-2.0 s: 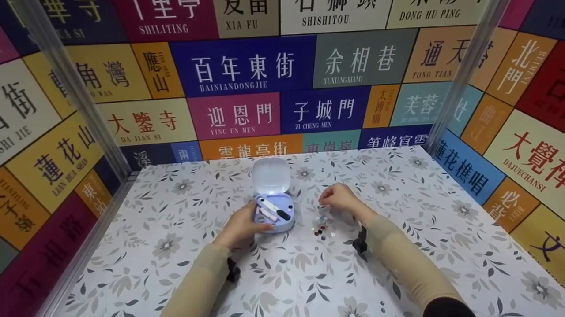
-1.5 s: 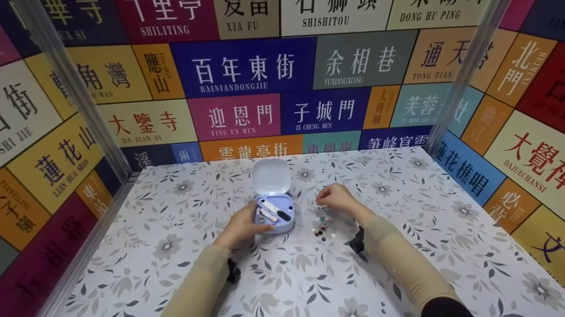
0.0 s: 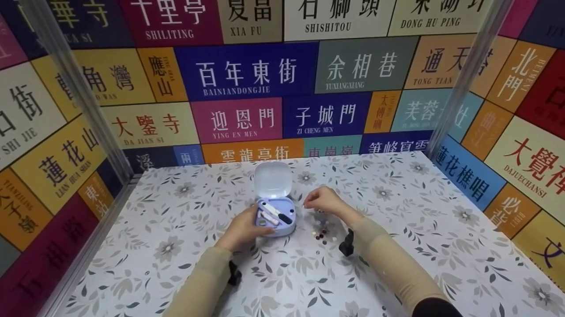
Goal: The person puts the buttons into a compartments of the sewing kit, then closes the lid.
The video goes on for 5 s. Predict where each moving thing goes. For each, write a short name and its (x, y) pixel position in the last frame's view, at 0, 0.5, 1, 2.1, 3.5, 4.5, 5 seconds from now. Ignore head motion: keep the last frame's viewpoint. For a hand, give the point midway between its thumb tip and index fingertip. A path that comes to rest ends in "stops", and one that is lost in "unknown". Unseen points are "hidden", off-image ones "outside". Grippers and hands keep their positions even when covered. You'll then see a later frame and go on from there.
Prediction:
small pale button: (304, 206) (299, 206) (296, 207) (289, 210) (288, 209) hidden hidden
right hand: (310, 201) (305, 202) (301, 203) (294, 205) (293, 205) (325, 208) (334, 214)

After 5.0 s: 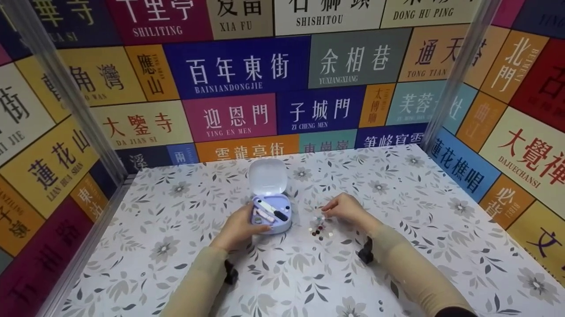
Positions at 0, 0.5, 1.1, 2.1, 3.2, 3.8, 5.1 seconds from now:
small translucent button: hidden (321, 216) (321, 216) (326, 211) (327, 205) (323, 202) (313, 199)
right hand: (330, 209) (328, 213) (329, 214) (331, 206) (333, 199) (329, 197) (318, 193)

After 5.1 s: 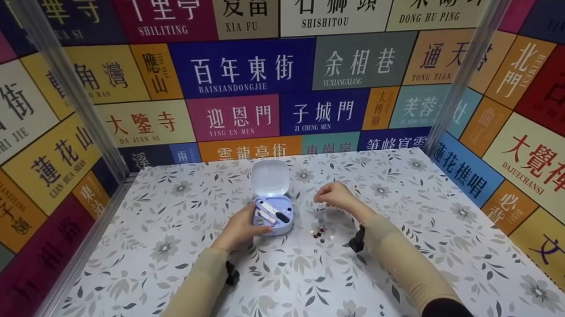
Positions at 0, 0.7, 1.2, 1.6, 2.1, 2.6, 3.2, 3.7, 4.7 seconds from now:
small translucent button: (315, 201) (306, 200) (300, 201) (295, 201) (290, 203) (287, 204) (286, 205) (285, 207) hidden
right hand: (321, 195) (312, 194) (305, 196) (301, 196) (295, 198) (293, 199) (291, 201) (291, 201) (316, 199)

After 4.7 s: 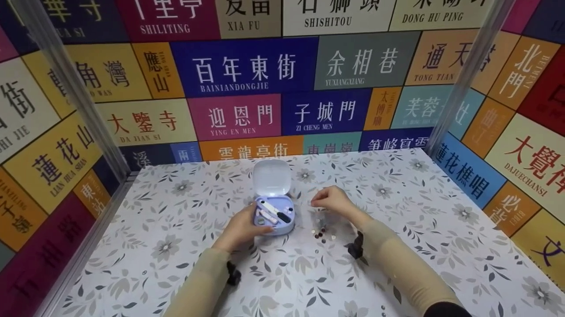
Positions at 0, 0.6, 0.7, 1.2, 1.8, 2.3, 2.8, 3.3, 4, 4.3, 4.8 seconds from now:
light teal button: (322, 222) (322, 222) (322, 222) (322, 222) (321, 220) (322, 221) (321, 221) (323, 218) (324, 211) (324, 209) (326, 206)
right hand: (317, 200) (327, 209) (327, 211) (326, 216) (327, 216) (329, 217) (328, 216) (329, 212) (330, 205) (331, 202) (332, 200)

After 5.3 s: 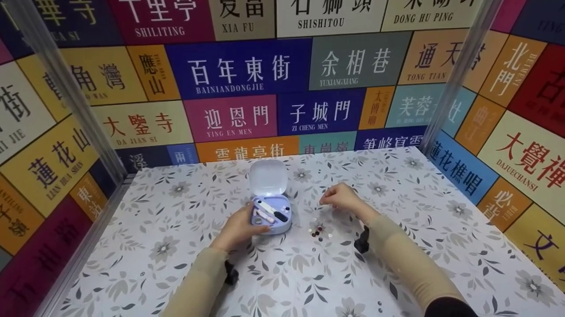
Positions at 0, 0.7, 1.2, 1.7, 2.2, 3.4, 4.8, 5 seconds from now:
light teal button: (320, 203) (315, 202) (309, 203) (303, 202) (301, 200) (290, 201) (286, 204) (287, 205)
right hand: (327, 198) (321, 197) (315, 197) (310, 196) (306, 194) (295, 196) (292, 199) (292, 200)

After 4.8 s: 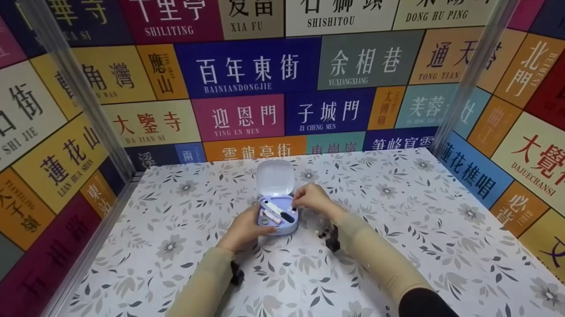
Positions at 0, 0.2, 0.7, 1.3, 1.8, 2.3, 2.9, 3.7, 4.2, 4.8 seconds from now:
right hand: (299, 200) (299, 200) (299, 200) (301, 201) (305, 198) (323, 202) (339, 219) (343, 234) stops

